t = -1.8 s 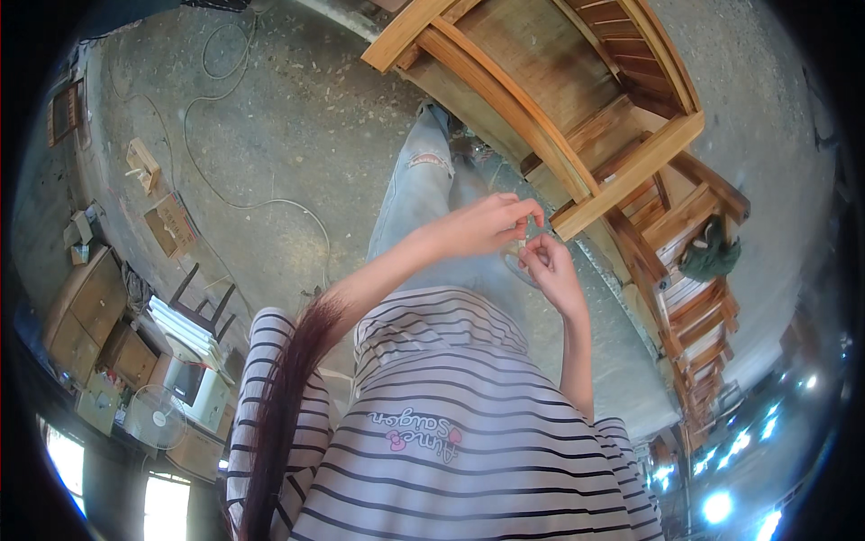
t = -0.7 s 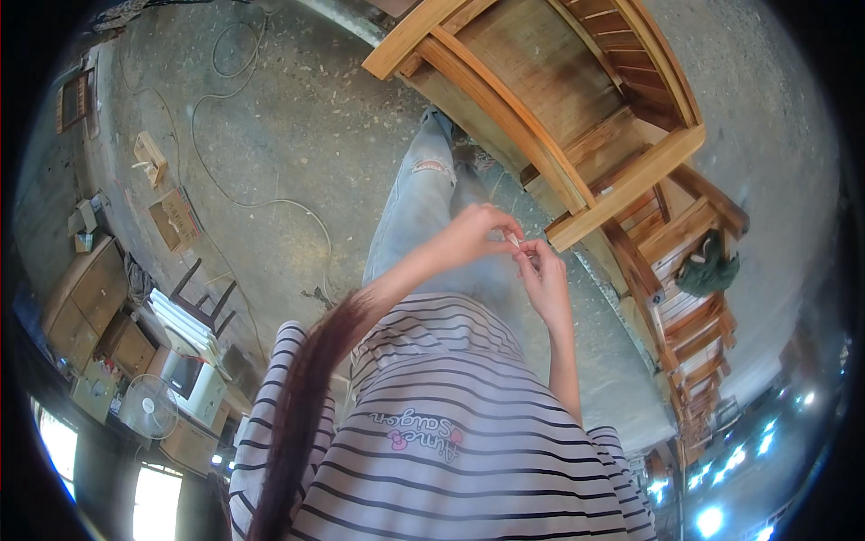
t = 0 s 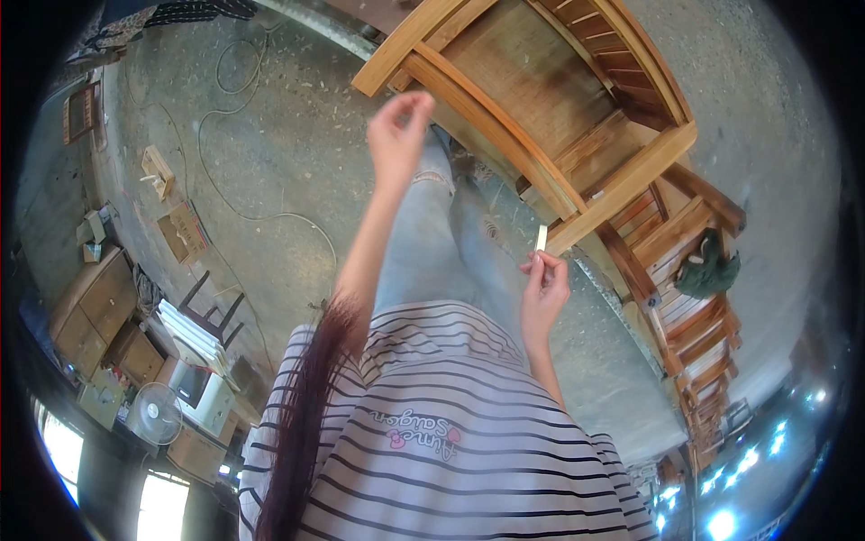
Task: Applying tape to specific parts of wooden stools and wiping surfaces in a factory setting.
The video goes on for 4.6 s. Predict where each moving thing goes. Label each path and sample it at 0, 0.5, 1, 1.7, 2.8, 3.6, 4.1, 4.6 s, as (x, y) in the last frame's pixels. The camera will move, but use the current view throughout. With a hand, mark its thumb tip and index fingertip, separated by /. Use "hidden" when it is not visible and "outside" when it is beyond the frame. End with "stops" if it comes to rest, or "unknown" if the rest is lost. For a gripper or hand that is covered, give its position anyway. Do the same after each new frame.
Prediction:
roll of masking tape: (541, 239) (558, 240) (563, 243) (576, 249) (618, 174) (617, 168) (678, 158) (665, 193)
slatted wooden stool: (534, 108) (534, 108) (534, 108) (534, 108) (557, 74) (546, 74) (596, 39) (628, 33)
small piece of tape: hidden (440, 69) (448, 62) (454, 61) (461, 46) (461, 46) hidden hidden
left hand: (439, 109)/(435, 105) (439, 70)/(417, 60) (439, 63)/(417, 70) (431, 74)/(442, 62) outside outside outside outside
right hand: (539, 256)/(537, 254) (560, 254)/(557, 252) (565, 253)/(562, 251) (580, 258)/(577, 255) (648, 183)/(632, 173) (653, 182)/(634, 172) (709, 188)/(700, 174) (711, 228)/(705, 214)

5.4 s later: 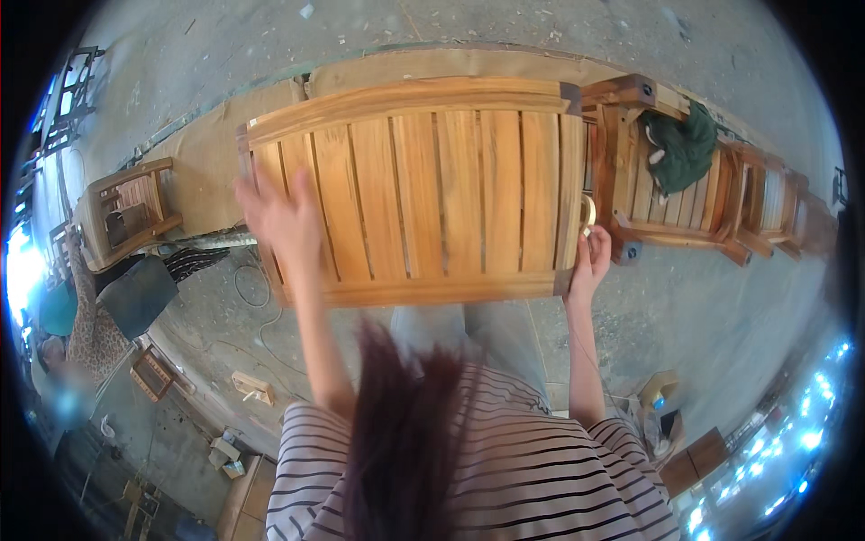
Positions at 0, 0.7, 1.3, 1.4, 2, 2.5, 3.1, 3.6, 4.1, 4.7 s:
roll of masking tape: (588, 214) (598, 287) (572, 315) (569, 317) (546, 331) (555, 346) (574, 316) (537, 285) (402, 218) (303, 212)
left hand: (301, 172)/(251, 163) (444, 320)/(423, 307) (568, 336)/(576, 313) (563, 339)/(571, 322) (545, 343)/(544, 341) (436, 193)/(426, 185) (463, 100)/(413, 32) (547, 306)/(556, 263) (411, 271)/(401, 264) (226, 218)/(220, 217)
right hand: (584, 236)/(590, 226) (605, 306)/(612, 287) (571, 338)/(590, 299) (566, 343)/(586, 302) (546, 348)/(546, 347) (559, 362)/(560, 357) (580, 339)/(583, 327) (551, 302)/(554, 279) (439, 259)/(440, 219) (314, 237)/(310, 232)

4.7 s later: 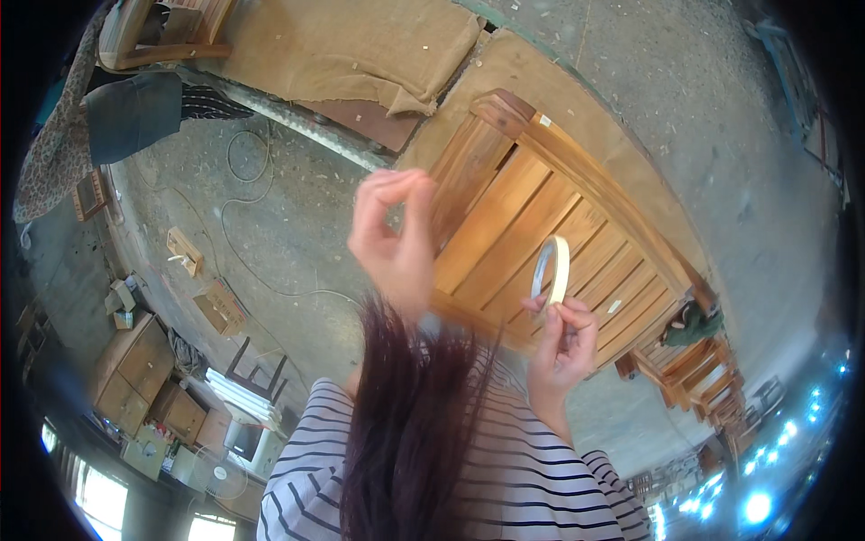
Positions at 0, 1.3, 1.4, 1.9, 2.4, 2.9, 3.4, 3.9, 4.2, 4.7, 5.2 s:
roll of masking tape: (550, 276) (690, 246) (695, 245) (695, 336) (690, 310) (684, 286) (581, 341) (521, 354) (500, 339) (513, 339) (494, 356)
slatted wooden stool: (547, 237) (512, 246) (510, 246) (502, 250) (498, 246) (528, 194) (526, 176) stops
small piece of tape: hidden hidden hidden (480, 163) (507, 84) (507, 84) (507, 84) hidden hidden hidden hidden
left hand: (455, 201)/(449, 193) (415, 192)/(420, 176) (409, 191)/(417, 176) (416, 175)/(414, 164) (371, 130)/(414, 152) (442, 47)/(459, 76) (570, 365)/(596, 349) (512, 370)/(518, 367) (495, 349)/(496, 347) (508, 343)/(506, 340) (493, 244)/(490, 233)

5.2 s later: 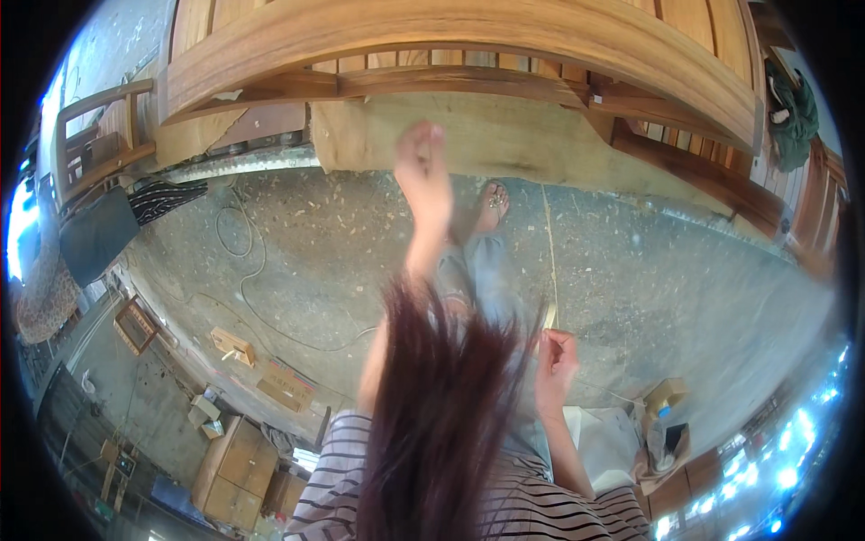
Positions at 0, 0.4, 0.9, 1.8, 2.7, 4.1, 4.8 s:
roll of masking tape: (549, 319) (529, 314) (519, 320) hidden hidden (823, 316) (819, 251)
small piece of tape: hidden (375, 57) (339, 84) (548, 118) (536, 73) hidden hidden
left hand: (437, 136)/(428, 126) (388, 93)/(368, 59) (344, 136)/(348, 83) (563, 149)/(555, 110) (590, 53)/(557, 3) (776, 113)/(766, 64) unknown
right hand: (548, 335)/(548, 334) (528, 331)/(528, 329) (520, 338)/(520, 338) (534, 350)/(532, 351) (686, 282)/(686, 284) (822, 324)/(823, 317) (820, 257)/(820, 253)

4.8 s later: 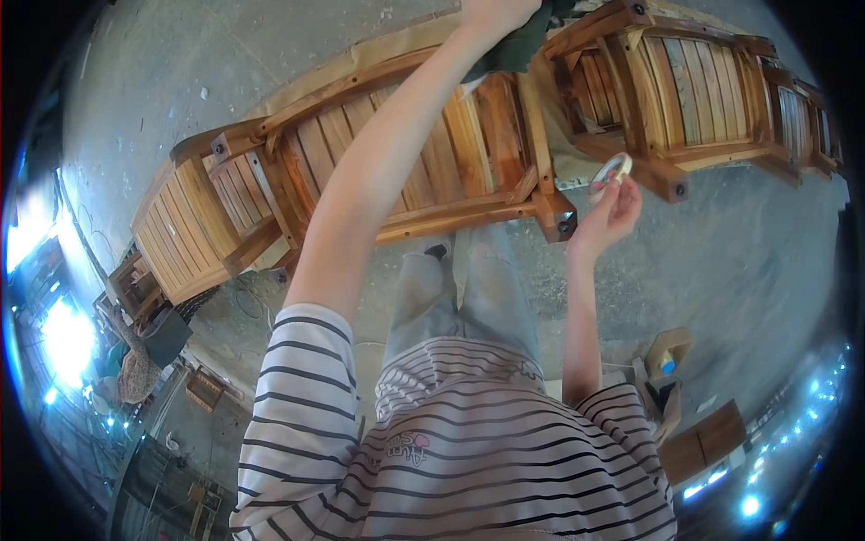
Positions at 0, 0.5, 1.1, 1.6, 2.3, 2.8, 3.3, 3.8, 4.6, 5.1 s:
roll of masking tape: (611, 176) (641, 188) (619, 183) (613, 175) (640, 185) (635, 172) (591, 166) (583, 248) (567, 206) (549, 187)
slatted wooden stool: (399, 156) (399, 156) (399, 156) (399, 156) (399, 156) (399, 156) (406, 153) (392, 200) (435, 226) (439, 190)
dark green cloth: (514, 41) (567, 180) (356, 152) (372, 134) (405, 211) (217, 234) (276, 226) (230, 301) (293, 208) (300, 214)
left hand: outside (585, 216)/(589, 192) (408, 173)/(410, 138) (402, 142)/(371, 111) (426, 228)/(416, 218) (234, 248)/(235, 245) (290, 240)/(285, 240) (226, 306)/(237, 299) (293, 227)/(307, 225) (315, 232)/(316, 229)
right hand: (617, 184)/(622, 177) (624, 194)/(642, 198) (629, 191)/(632, 183) (624, 185)/(626, 177) (641, 188)/(645, 183) (638, 175)/(641, 168) (597, 172)/(599, 158) (582, 257)/(588, 243) (586, 188)/(577, 184) (582, 145)/(567, 162)

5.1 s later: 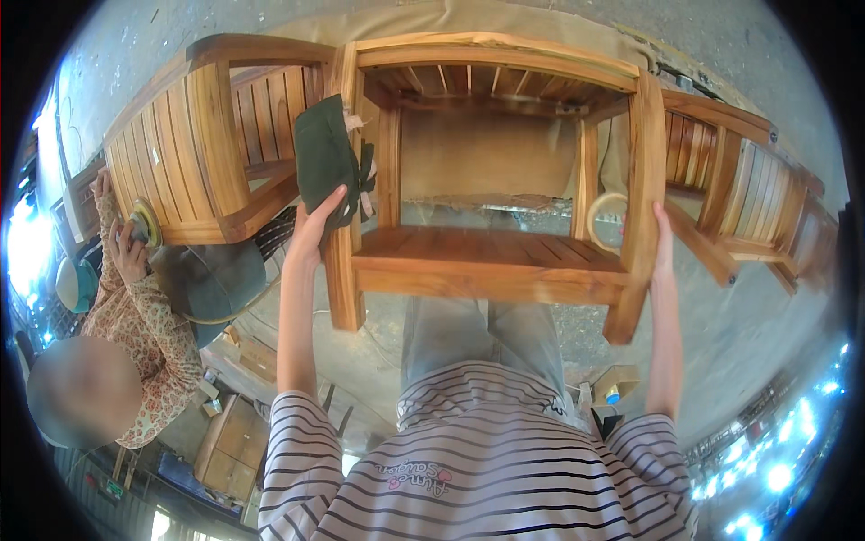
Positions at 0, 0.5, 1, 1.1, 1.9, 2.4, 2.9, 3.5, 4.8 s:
roll of masking tape: (610, 222) (612, 179) (683, 204) (683, 217) (637, 306) (627, 326) (650, 334) (696, 209) hidden
slatted wooden stool: (493, 183) (513, 142) (522, 148) stops
dark green cloth: (328, 160) (341, 92) (628, 59) (662, 95) (613, 327) (618, 261) (582, 300) (393, 271) (370, 144)
left hand: (343, 188)/(338, 183) (346, 94)/(341, 97) (657, 90)/(669, 62) (671, 140)/(690, 116) (644, 332)/(636, 328) (657, 259)/(652, 240) (587, 324)/(595, 309) (407, 289)/(399, 269) (390, 135)/(370, 133)
right hand: (658, 199)/(632, 205) (663, 163)/(636, 165) (695, 207)/(691, 203) (697, 221)/(693, 216) (652, 325)/(642, 306) (642, 340)/(647, 333) (663, 342)/(667, 335) (688, 215)/(697, 205) (691, 195)/(687, 200)

